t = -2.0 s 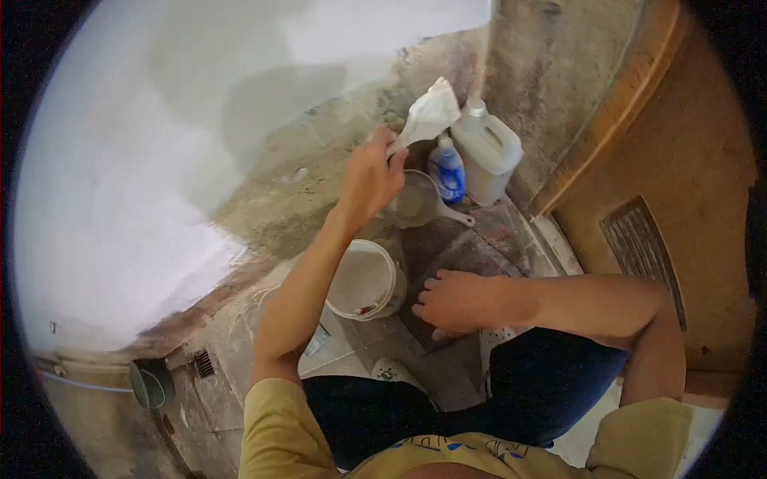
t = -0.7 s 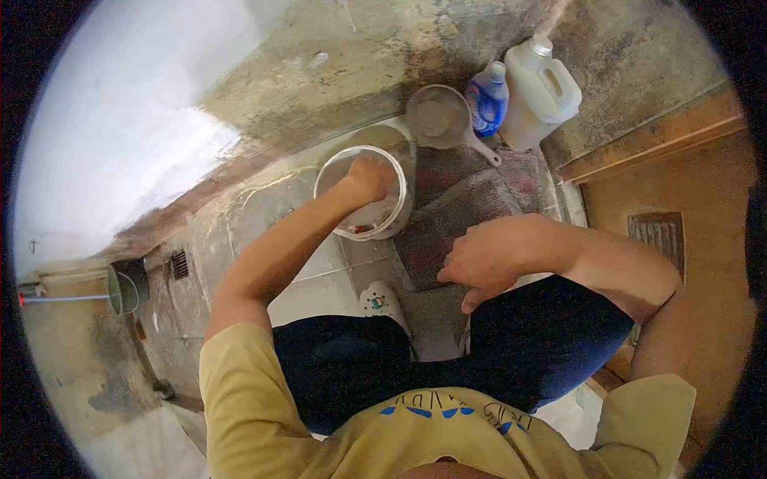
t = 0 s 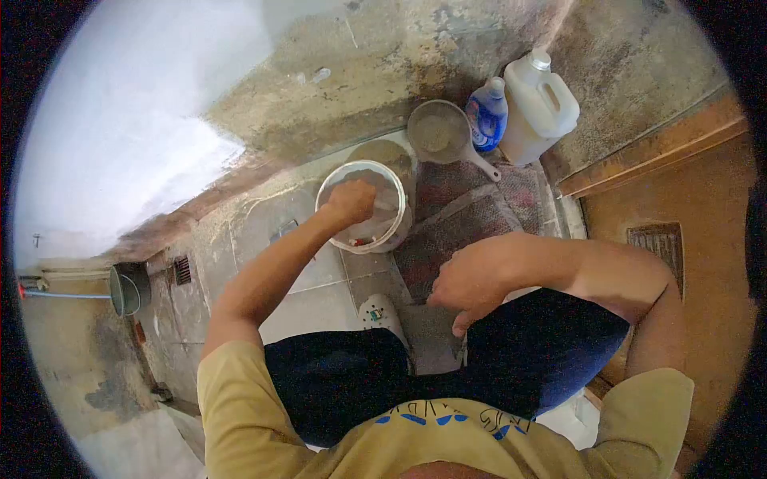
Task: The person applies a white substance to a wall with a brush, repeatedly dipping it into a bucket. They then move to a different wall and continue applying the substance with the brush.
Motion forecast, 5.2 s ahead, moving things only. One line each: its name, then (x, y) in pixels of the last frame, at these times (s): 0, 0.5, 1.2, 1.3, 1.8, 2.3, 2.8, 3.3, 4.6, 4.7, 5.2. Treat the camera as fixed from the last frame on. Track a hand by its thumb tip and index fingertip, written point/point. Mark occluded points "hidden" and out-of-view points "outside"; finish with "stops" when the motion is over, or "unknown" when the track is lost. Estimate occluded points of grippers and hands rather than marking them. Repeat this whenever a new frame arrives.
wide paint-covered brush: (379, 212) (378, 212) (377, 212) (378, 210) (375, 210) (372, 211) (375, 208) (364, 207) hidden hidden outside
left hand: (363, 202)/(362, 200) (368, 199)/(362, 191) (368, 198)/(365, 187) (368, 196)/(365, 187) (364, 197)/(365, 191) (360, 196)/(360, 192) (359, 200)/(359, 191) (354, 196)/(351, 184) outside unknown

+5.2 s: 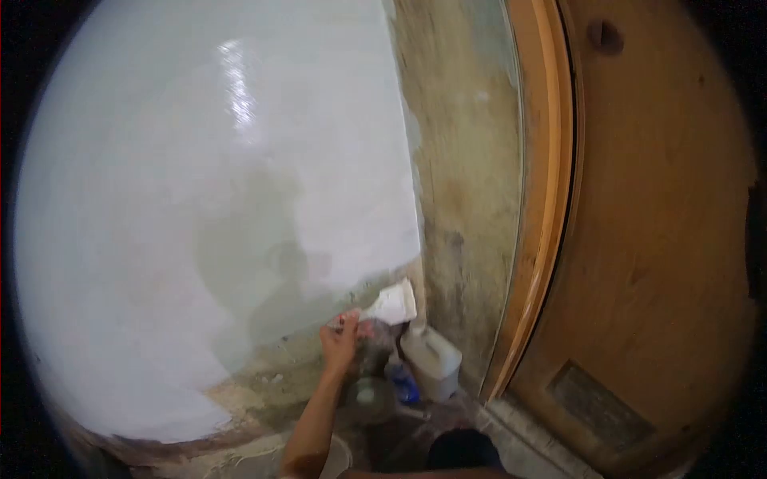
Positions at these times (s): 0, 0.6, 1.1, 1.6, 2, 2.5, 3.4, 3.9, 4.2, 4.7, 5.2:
wide paint-covered brush: (383, 308) (413, 280) (415, 277) (382, 299) (408, 290) (417, 279) (413, 286) (354, 320) (388, 299) (412, 268) (362, 313)
left hand: (349, 308)/(356, 321) (402, 292)/(402, 290) (411, 289)/(409, 285) (378, 316)/(375, 311) (404, 309)/(402, 304) (417, 298)/(412, 289) (412, 306)/(407, 298) (358, 338)/(353, 330) (387, 322)/(381, 315) (410, 285)/(407, 277) (361, 335)/(356, 327)

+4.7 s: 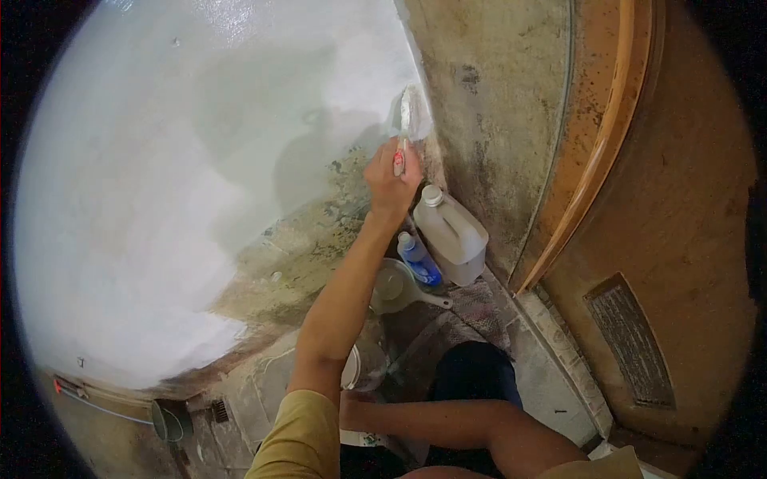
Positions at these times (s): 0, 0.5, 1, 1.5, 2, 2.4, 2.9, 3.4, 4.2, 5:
wide paint-covered brush: (405, 122) (335, 194) (409, 104) (256, 230) (326, 226) (338, 247) (317, 275) (316, 297) (325, 299) (323, 295)
left hand: (406, 145)/(398, 135) (337, 224)/(328, 215) (409, 124)/(404, 115) (256, 262)/(251, 251) (321, 260)/(311, 248) (336, 273)/(327, 266) (317, 283)/(309, 275) (321, 292)/(316, 285) (332, 287)/(326, 279) (334, 288)/(323, 281)
right hand: (338, 416)/(334, 413) (352, 423)/(349, 419) (339, 419)/(335, 415) (357, 433)/(354, 429) (368, 426)/(369, 420) (281, 464)/(258, 453) outside outside outside outside

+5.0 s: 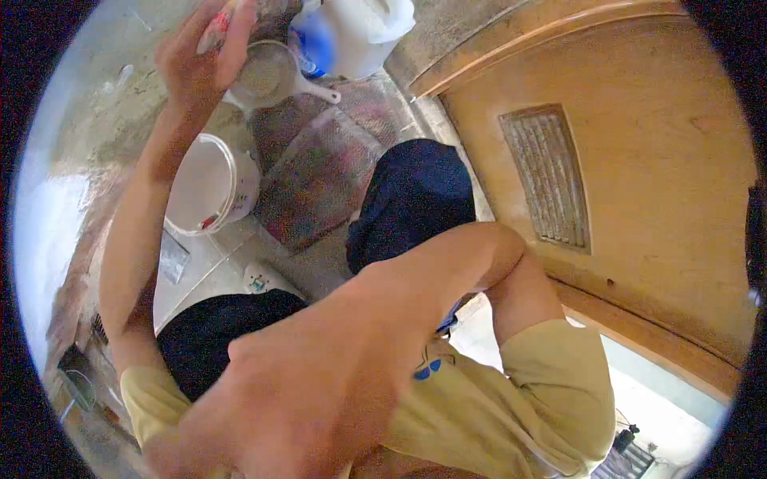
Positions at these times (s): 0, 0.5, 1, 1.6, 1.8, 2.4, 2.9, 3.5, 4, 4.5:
wide paint-covered brush: (223, 19) (153, 170) (212, 184) (212, 173) (214, 174) (152, 207) (189, 23) outside outside outside
left hand: (242, 10)/outside (138, 194)/(137, 184) (204, 189)/(200, 191) (204, 175)/(202, 177) (204, 179)/(202, 178) (130, 257)/(137, 246) (110, 106)/(137, 94) outside outside outside
right hand: outside (373, 354)/(358, 335) (404, 266)/(397, 243) (424, 290)/(418, 267) (420, 289)/(416, 267) (311, 272)/(276, 249) (235, 284)/(226, 261) (256, 232)/(254, 225) (229, 244)/(226, 241) (204, 255)/(207, 253)

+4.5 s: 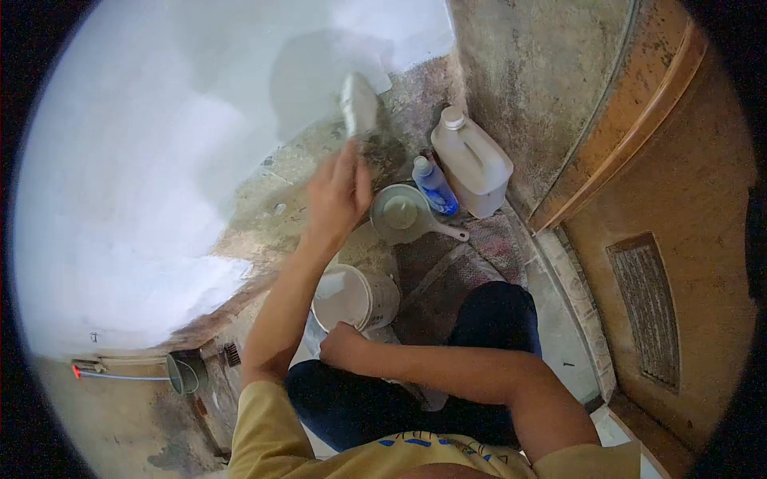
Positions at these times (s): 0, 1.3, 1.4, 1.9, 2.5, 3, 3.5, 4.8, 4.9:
wide paint-covered brush: (356, 114) (338, 96) (306, 126) (296, 199) (252, 313) (233, 317) (221, 328) (213, 336) (214, 336)
red-handled tool: (348, 328) (348, 328) (348, 328) (348, 328) (348, 328) (342, 324) (349, 295) (341, 311) (342, 310)
left hand: (357, 160)/(350, 136) (339, 148)/(337, 121) (307, 176)/(304, 150) (292, 243)/(283, 226) (252, 339)/(250, 330) (236, 338)/(235, 330) (222, 351)/(223, 339) (212, 362)/(212, 349) (213, 362)/(213, 348)
right hand: (335, 354)/(338, 353) (338, 357)/(343, 355) (340, 354)/(345, 352) (345, 352)/(349, 350) (380, 304)/(374, 292) (337, 331)/(336, 322) (338, 300)/(343, 292) (333, 316)/(338, 309) (334, 315)/(338, 307)

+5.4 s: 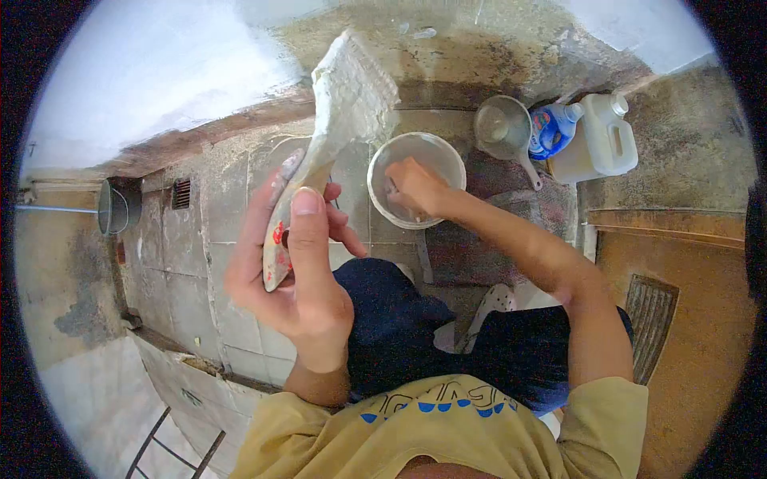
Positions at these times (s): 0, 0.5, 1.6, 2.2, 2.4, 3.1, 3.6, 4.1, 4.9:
wide paint-covered brush: (338, 125) (341, 130) (334, 128) (337, 153) (356, 154) (430, 153) (450, 169) (435, 166) (428, 178)
smaller brush with pale handle: hidden (418, 212) hidden (448, 155) (462, 158) (475, 164) (478, 167) (469, 167) (467, 172)
red-handled tool: (393, 189) (394, 207) (394, 207) (394, 207) (394, 207) (394, 207) hidden hidden hidden
left hand: (300, 191)/(290, 153) (290, 210)/(290, 170) (290, 200)/(285, 160) (277, 182)/(284, 166) (305, 162)/(317, 161) (407, 142)/(405, 154) (449, 170)/(444, 170) (439, 171)/(434, 166) (427, 194)/(421, 183)
right hand: (396, 199)/(395, 182) (436, 212)/(417, 212) (401, 163)/(407, 164) (486, 143)/(491, 136) (510, 148)/(511, 143) (510, 156)/(513, 154) (500, 162)/(507, 161) (498, 165)/(504, 164) (499, 169)/(505, 170)

